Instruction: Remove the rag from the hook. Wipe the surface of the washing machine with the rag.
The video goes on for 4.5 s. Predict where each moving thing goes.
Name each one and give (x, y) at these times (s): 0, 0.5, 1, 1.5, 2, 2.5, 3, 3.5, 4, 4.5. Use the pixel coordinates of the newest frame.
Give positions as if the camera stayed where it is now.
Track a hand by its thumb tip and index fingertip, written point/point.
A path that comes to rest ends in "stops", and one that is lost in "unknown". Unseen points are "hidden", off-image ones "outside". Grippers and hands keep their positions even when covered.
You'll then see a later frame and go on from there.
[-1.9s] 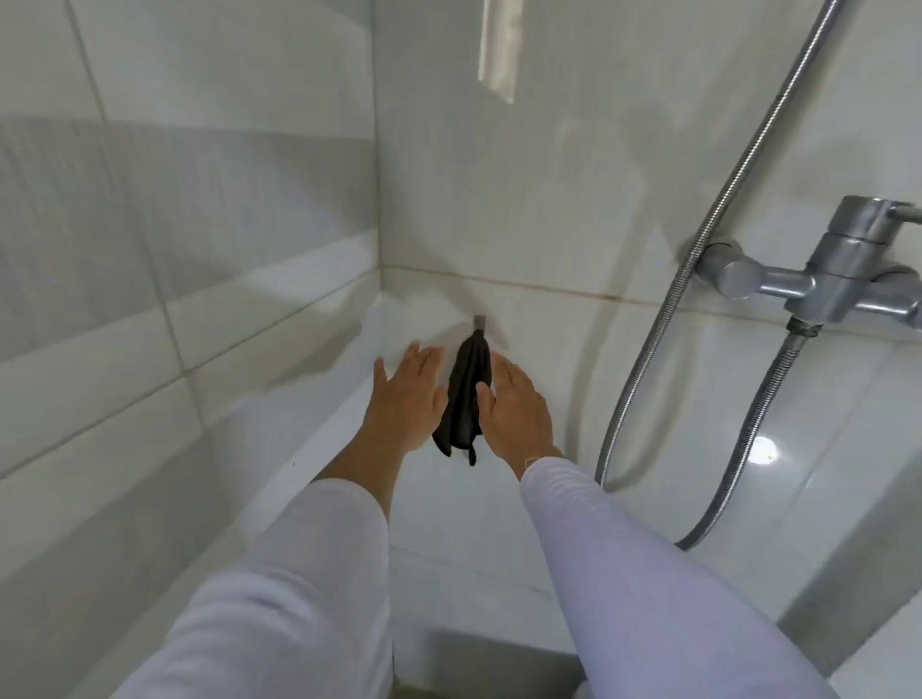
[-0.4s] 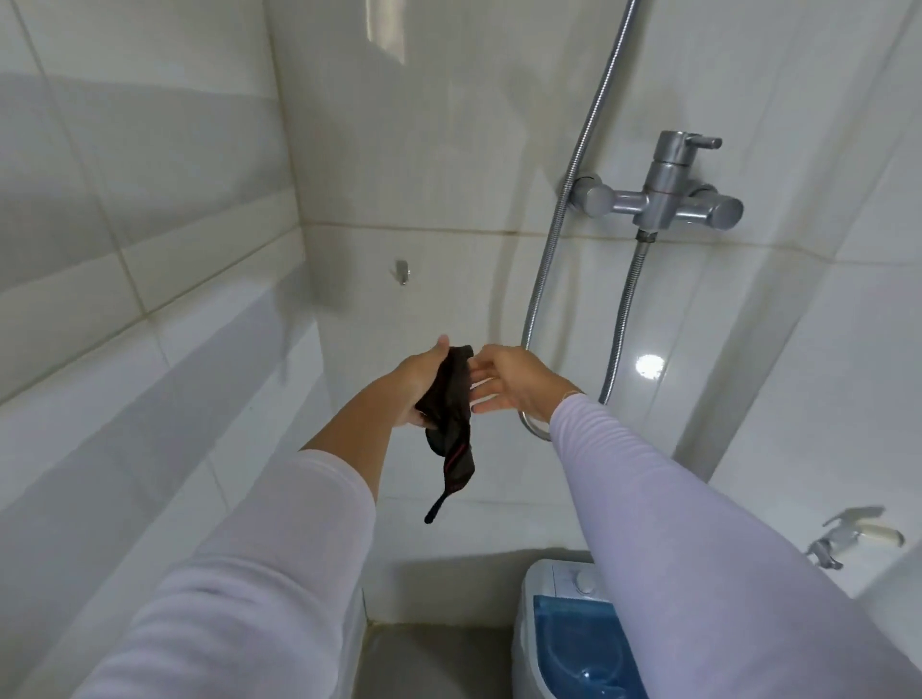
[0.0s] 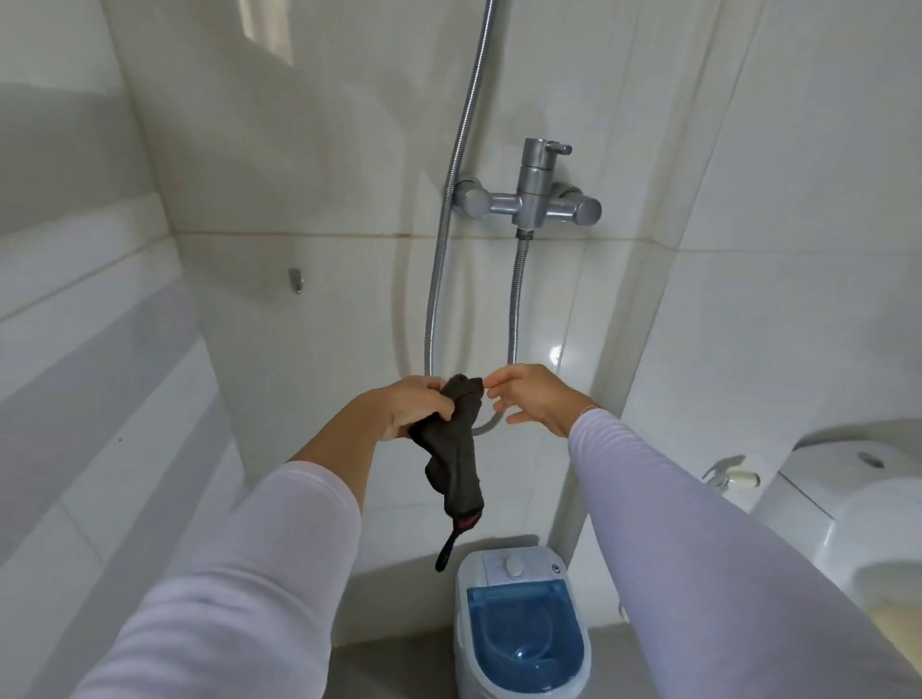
dark grey rag with red patch: (455, 451) (586, 453) (596, 510) (540, 548) (547, 565) (597, 572) (554, 542) (545, 548) (553, 562) (577, 598)
left hand: (446, 418)/(461, 408) (575, 414)/(578, 418) (600, 494)/(590, 474) (540, 544)/(539, 533) (545, 565)/(527, 555) (533, 623)/(521, 588) (512, 631)/(508, 589) (507, 625)/(509, 591) stops
right hand: (498, 394)/(479, 388) (603, 421)/(594, 423) (612, 482)/(608, 464) (550, 546)/(543, 535) (556, 567)/(553, 562) (599, 578)/(599, 569) (559, 562)/(559, 542) (542, 557)/(544, 538) (564, 583)/(545, 563) (586, 604)/(563, 594)

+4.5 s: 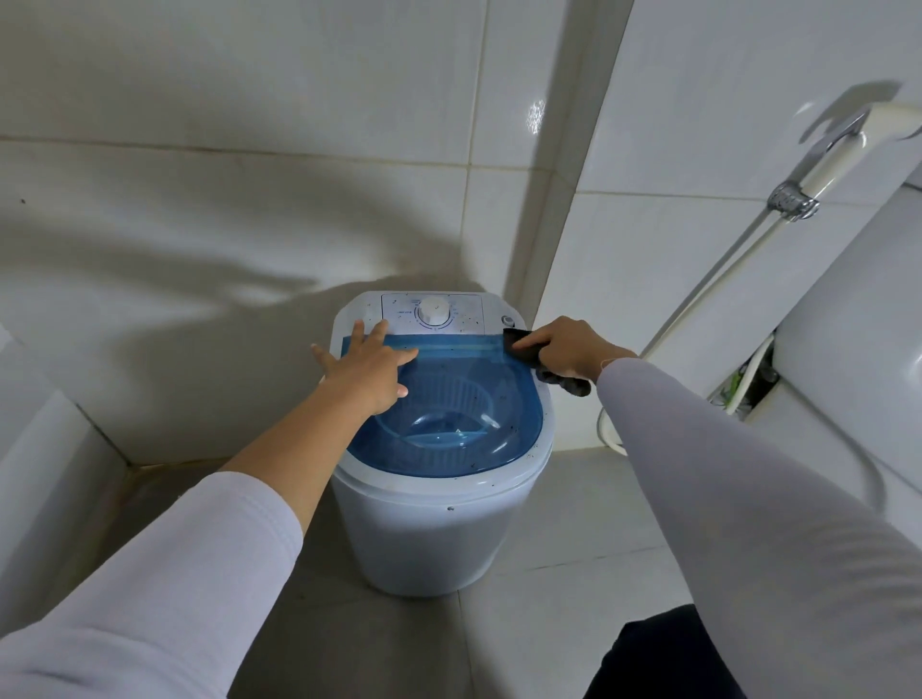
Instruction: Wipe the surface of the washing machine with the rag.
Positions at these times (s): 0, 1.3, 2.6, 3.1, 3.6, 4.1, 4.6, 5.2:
dark grey rag with red patch: (537, 356) (555, 431) (460, 497) (366, 492) (351, 483) (318, 439) (324, 352) (326, 376)
left hand: (401, 386)/(416, 344) (404, 386)/(409, 338) (390, 426)/(392, 367) (334, 395)/(307, 354) (365, 496)/(289, 427) (380, 494)/(299, 434) (341, 472)/(274, 415) (354, 455)/(294, 392)
right hand: (551, 352)/(512, 344) (567, 431)/(527, 403) (455, 502)/(456, 474) (367, 501)/(357, 473) (360, 519)/(348, 483) (316, 451)/(294, 431) (303, 327)/(292, 325) (313, 372)/(300, 359)

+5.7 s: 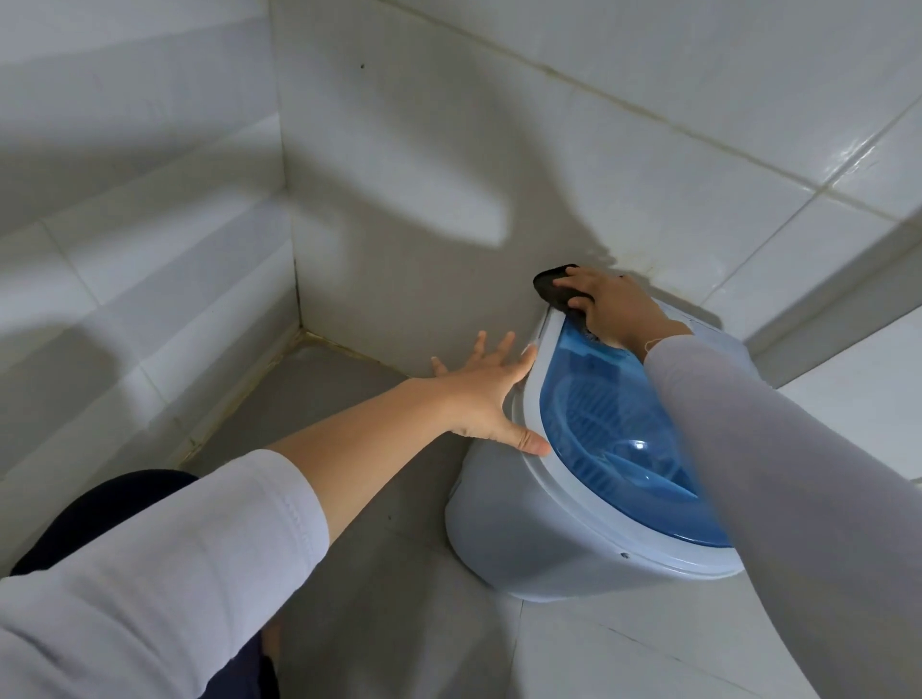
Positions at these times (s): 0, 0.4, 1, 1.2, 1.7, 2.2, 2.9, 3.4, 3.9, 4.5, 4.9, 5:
dark grey rag with red patch: (562, 294) (619, 289) (622, 307) (614, 302) (659, 314) (664, 325) (705, 322) (687, 326) (707, 350) (682, 362) (671, 332) (667, 332)
left hand: (549, 448)/(533, 340) (542, 444)/(531, 339) (551, 386)/(550, 301) stops
right hand: (578, 300)/(556, 280) (627, 280)/(621, 268) (623, 296)/(617, 264) (620, 304)/(602, 273) (687, 302)/(641, 294) (653, 296)/(654, 294) (736, 311)/(703, 296) (710, 316)/(664, 296) (722, 372)/(690, 326) (720, 352)/(677, 324) (675, 327)/(671, 296) (679, 331)/(674, 298)

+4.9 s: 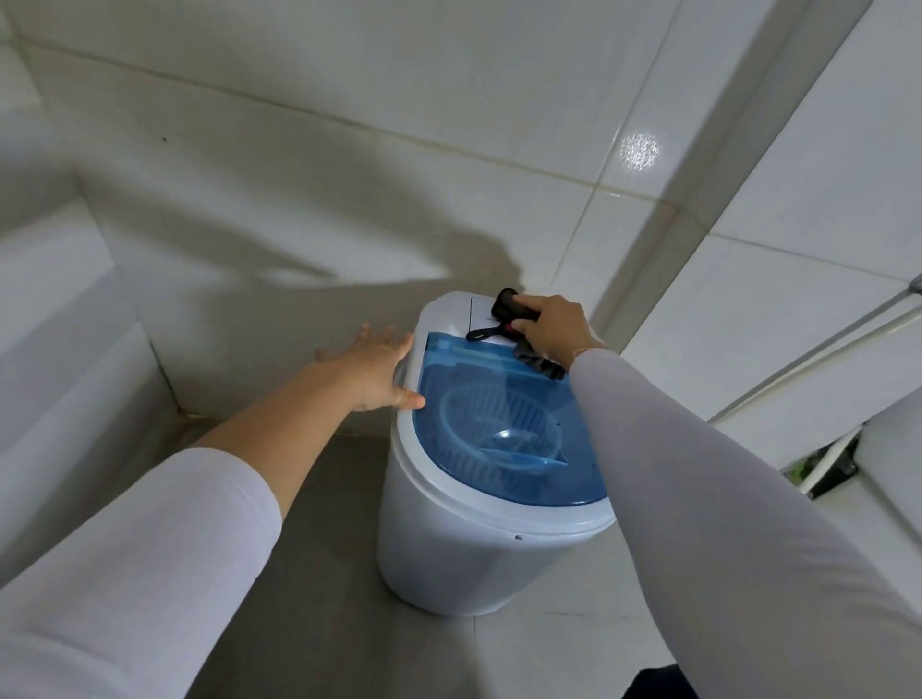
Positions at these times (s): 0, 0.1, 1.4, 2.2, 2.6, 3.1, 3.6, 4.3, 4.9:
dark grey rag with red patch: (520, 326) (518, 326) (432, 357) (589, 394) (511, 337) (407, 380) (505, 382) (588, 387) (431, 409)
left hand: (422, 401)/(408, 326) (422, 401)/(408, 326) (416, 415)/(366, 343) (417, 417)/(360, 347) (429, 442)/(365, 361) (428, 442)/(351, 361) (427, 442)/(351, 359) (433, 454)/(357, 373) (440, 467)/(360, 374)
right hand: (520, 321)/(513, 295) (525, 323)/(515, 296) (435, 356)/(410, 344) (594, 388)/(577, 363) (500, 333)/(498, 306) (409, 373)/(390, 358) (508, 383)/(491, 362) (599, 379)/(584, 359) (441, 405)/(414, 387)

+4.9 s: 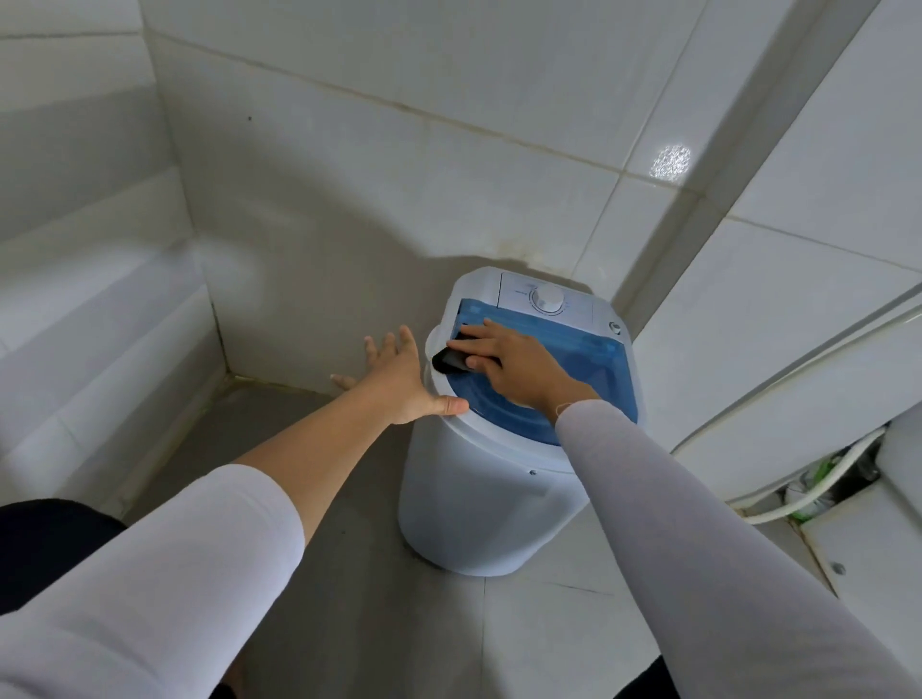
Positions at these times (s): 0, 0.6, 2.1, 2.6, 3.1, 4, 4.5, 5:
dark grey rag with red patch: (461, 359) (640, 418) (644, 447) (502, 385) (524, 429) (568, 366) (524, 378) (566, 388)
left hand: (466, 406)/(400, 325) (464, 406)/(402, 325) (469, 405)/(395, 340) (463, 350)/(403, 311) (461, 349)/(403, 304) (483, 405)/(436, 329) stops
right hand: (471, 354)/(447, 339) (646, 407)/(625, 385) (651, 442)/(628, 416) (511, 377)/(485, 352) (537, 434)/(508, 416) (585, 355)/(561, 339) (532, 391)/(518, 389) (577, 397)/(549, 392)

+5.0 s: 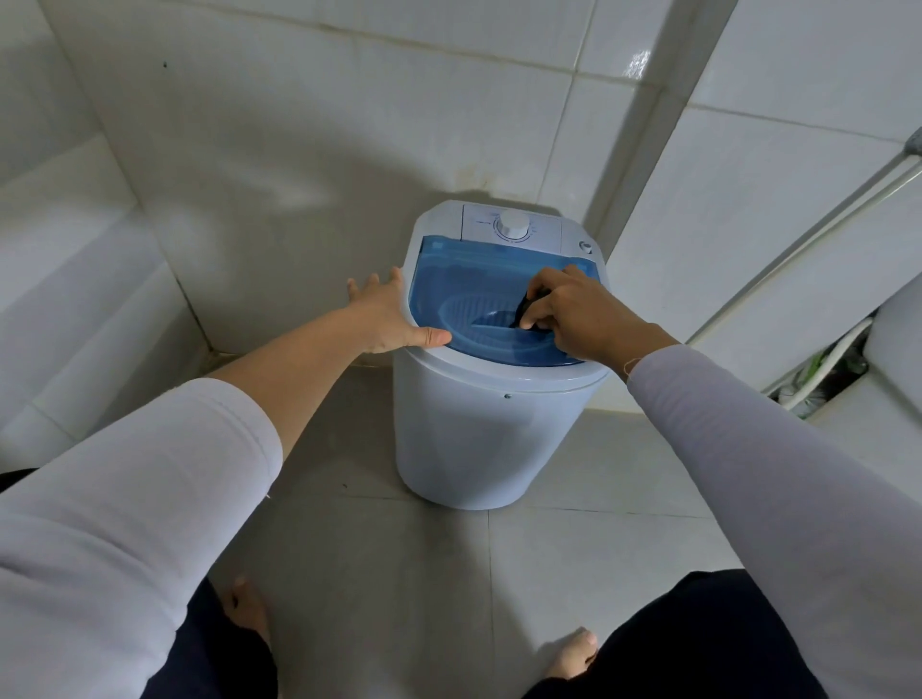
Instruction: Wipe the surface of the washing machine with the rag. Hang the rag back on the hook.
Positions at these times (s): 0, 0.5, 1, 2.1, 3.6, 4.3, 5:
dark grey rag with red patch: (534, 310) (589, 331) (536, 327) (555, 350) (404, 143) outside hidden
left hand: (450, 335)/(399, 268) (454, 338)/(399, 266) (450, 336)/(437, 267) (560, 331)/(572, 322) (412, 18)/(415, 34) outside unknown
right hand: (546, 317)/(519, 317) (583, 310)/(561, 306) (546, 281)/(535, 272) (597, 329)/(589, 337) (416, 55)/(423, 66) outside unknown

